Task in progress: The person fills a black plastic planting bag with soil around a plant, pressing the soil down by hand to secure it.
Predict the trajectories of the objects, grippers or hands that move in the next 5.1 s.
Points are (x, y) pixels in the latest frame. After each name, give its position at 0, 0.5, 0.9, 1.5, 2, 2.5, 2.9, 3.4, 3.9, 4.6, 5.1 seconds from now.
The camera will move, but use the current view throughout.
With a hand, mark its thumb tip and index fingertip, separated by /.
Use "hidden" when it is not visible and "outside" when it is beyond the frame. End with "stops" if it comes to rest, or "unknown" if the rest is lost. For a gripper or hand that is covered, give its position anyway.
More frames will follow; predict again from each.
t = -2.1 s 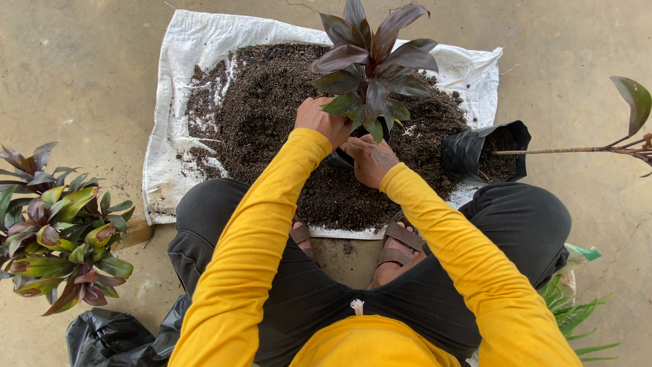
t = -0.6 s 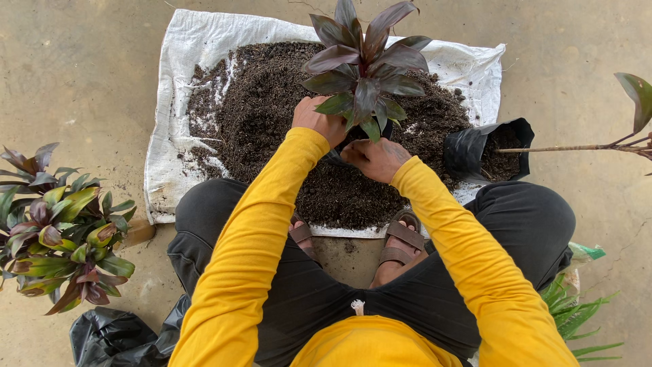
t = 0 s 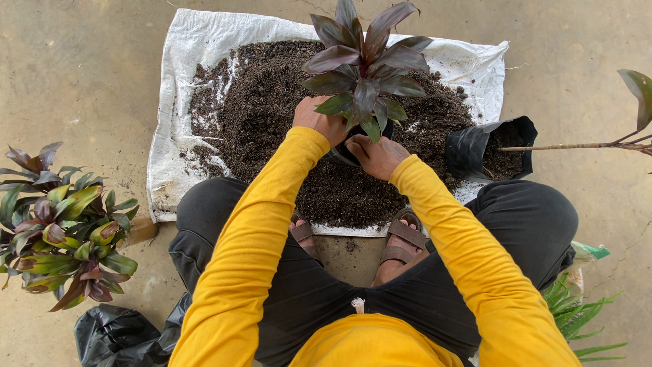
purple-leaved plant: (365, 69) (364, 76) (365, 78) (362, 80) (359, 80) (351, 69) (347, 69) (345, 65) (348, 60) (345, 65) (352, 70)
left hand: (343, 114)/(338, 124) (342, 112)/(341, 119) (343, 113)/(340, 119) (342, 111)/(337, 125) (349, 111)/(341, 121) (349, 110)/(336, 120) (345, 113)/(333, 120) (349, 108)/(333, 119) (349, 107)/(333, 121) (355, 109)/(334, 111) (353, 107)/(338, 115)
right hand: (350, 146)/(355, 150) (355, 145)/(350, 144) (348, 151)/(346, 145) (413, 135)/(409, 140) (366, 175)/(383, 148) (359, 185)/(373, 161) (367, 179)/(377, 161) (394, 140)/(403, 137) (402, 101)/(409, 90) (371, 99)/(368, 98) (373, 98)/(365, 97)

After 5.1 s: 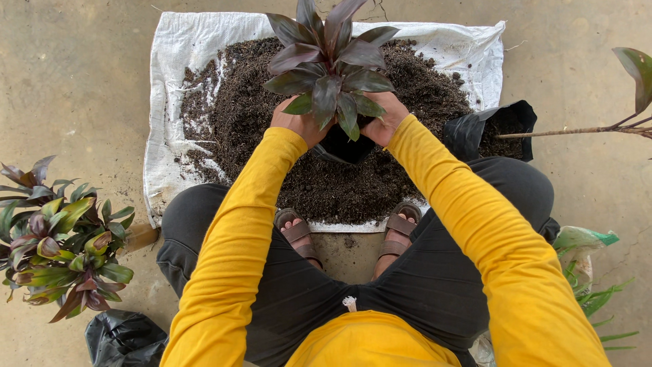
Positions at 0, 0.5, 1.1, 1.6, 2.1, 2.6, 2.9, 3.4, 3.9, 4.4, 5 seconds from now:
purple-leaved plant: (330, 67) (331, 67) (331, 67) (331, 66) (332, 65) (330, 65) (331, 65) (332, 62) (342, 57) (347, 53) (340, 49)
left hand: (334, 106)/(320, 114) (336, 103)/(323, 113) (335, 102)/(324, 111) (334, 103)/(324, 113) (334, 103)/(323, 113) (334, 101)/(325, 110) (337, 101)/(329, 107) (336, 107)/(328, 98) (336, 106)/(324, 118) (322, 130)/(337, 111) (321, 141)/(329, 132)
right hand: (358, 94)/(351, 92) (354, 98)/(349, 91) (349, 102)/(347, 88) (349, 103)/(350, 82) (345, 98)/(353, 73) (347, 97)/(353, 73) (343, 92)/(347, 71) (344, 95)/(344, 81) (354, 111)/(359, 113) (348, 113)/(359, 115) (349, 113)/(359, 122)

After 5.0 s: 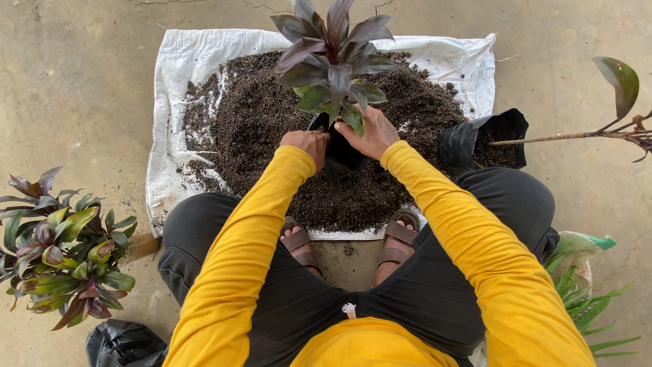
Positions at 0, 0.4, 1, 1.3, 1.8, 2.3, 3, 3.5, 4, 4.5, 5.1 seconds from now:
purple-leaved plant: (334, 61) (328, 60) (327, 63) (321, 66) stops
left hand: (318, 148)/(326, 139) (322, 146)/(331, 125) (318, 144)/(325, 129) (320, 149)/(325, 133) (339, 167)/(332, 139) (342, 167)/(334, 145) (340, 165)/(322, 143) (327, 175)/(318, 149) (316, 169)/(318, 139) (323, 177)/(324, 155) (330, 171)/(322, 160)
right hand: (343, 121)/(353, 129) (334, 123)/(340, 111) (347, 142)/(335, 132) (346, 139)/(336, 126) (354, 157)/(335, 131) (355, 167)/(339, 142) (361, 161)/(344, 147) (352, 162)/(333, 158) (351, 161)/(336, 160) (355, 157)/(342, 154) (352, 166)/(344, 164)

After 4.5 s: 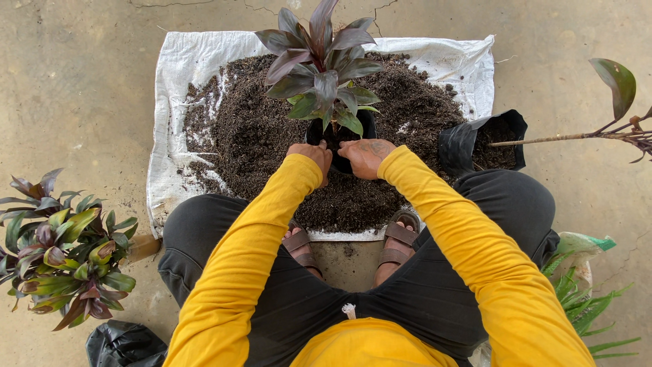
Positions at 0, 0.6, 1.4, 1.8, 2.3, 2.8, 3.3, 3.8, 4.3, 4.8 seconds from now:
purple-leaved plant: (321, 67) (321, 67) (318, 67) (356, 77) (345, 74) (353, 72) (339, 70) (334, 67) (318, 72) (333, 83)
left hand: (324, 177)/(324, 155) (331, 171)/(322, 160) (332, 158)/(327, 131) (336, 161)/(338, 126) (330, 159)/(333, 123) (329, 163)/(333, 126) (328, 165)/(326, 126) (325, 159)/(324, 123) (327, 161)/(329, 127) (328, 163)/(333, 132)
right hand: (355, 157)/(343, 154) (353, 165)/(344, 164) (359, 146)/(346, 132) (343, 147)/(332, 141) (358, 119)/(364, 116) (356, 119)/(358, 114) (354, 132)/(353, 125) (347, 137)/(340, 128) (353, 139)/(338, 125) (354, 146)/(339, 134)

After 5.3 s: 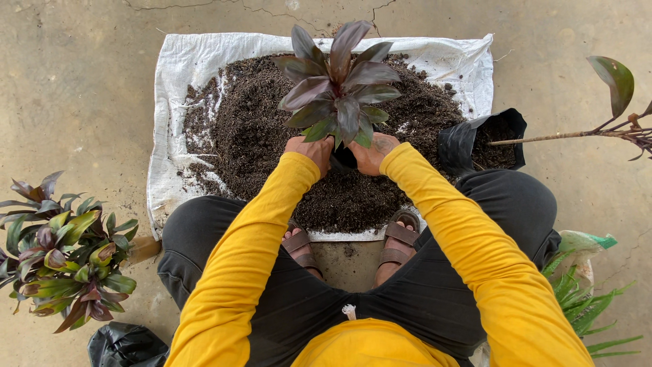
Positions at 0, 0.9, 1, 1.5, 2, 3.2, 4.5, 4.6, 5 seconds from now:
purple-leaved plant: (338, 88) (320, 85) (312, 90) (312, 90) (312, 90) (292, 104) (338, 73) (338, 73) (326, 70)
left hand: (329, 166)/(331, 141) (329, 161)/(322, 151) (327, 162)/(320, 155) (324, 171)/(321, 174) (330, 156)/(322, 158) (330, 133)/(314, 110) (333, 130)/(327, 120) (333, 129)/(328, 120) (329, 128)/(323, 122)
right hand: (355, 151)/(340, 145) (355, 161)/(343, 157) (357, 175)/(341, 163) (356, 166)/(344, 163) (372, 125)/(377, 114) (355, 128)/(354, 126) (336, 167)/(325, 163) (336, 166)/(326, 162) (340, 162)/(325, 158)

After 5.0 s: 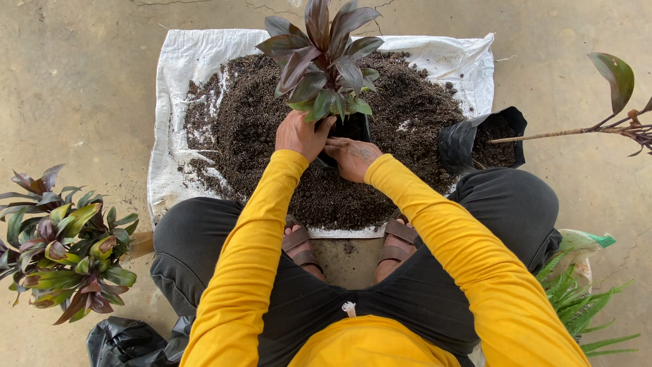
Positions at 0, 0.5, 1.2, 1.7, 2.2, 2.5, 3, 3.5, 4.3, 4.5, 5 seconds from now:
left hand: (329, 121)/(322, 116) (297, 117)/(300, 113) (342, 190)/(321, 194) (363, 186)/(354, 186) (410, 164)/(404, 144) (385, 145)/(377, 130) (342, 133)/(331, 123) (328, 127)/(322, 118) (320, 120)/(312, 121) (319, 119)/(311, 122) (311, 113)/(306, 117)
right hand: (339, 156)/(324, 152) (385, 124)/(371, 126) (364, 184)/(381, 181) (370, 173)/(373, 176) (406, 148)/(412, 135) (392, 126)/(392, 113) (352, 118)/(359, 120) (359, 122)/(356, 125) (358, 113)/(345, 115) (358, 111)/(347, 113) (362, 108)/(361, 116)

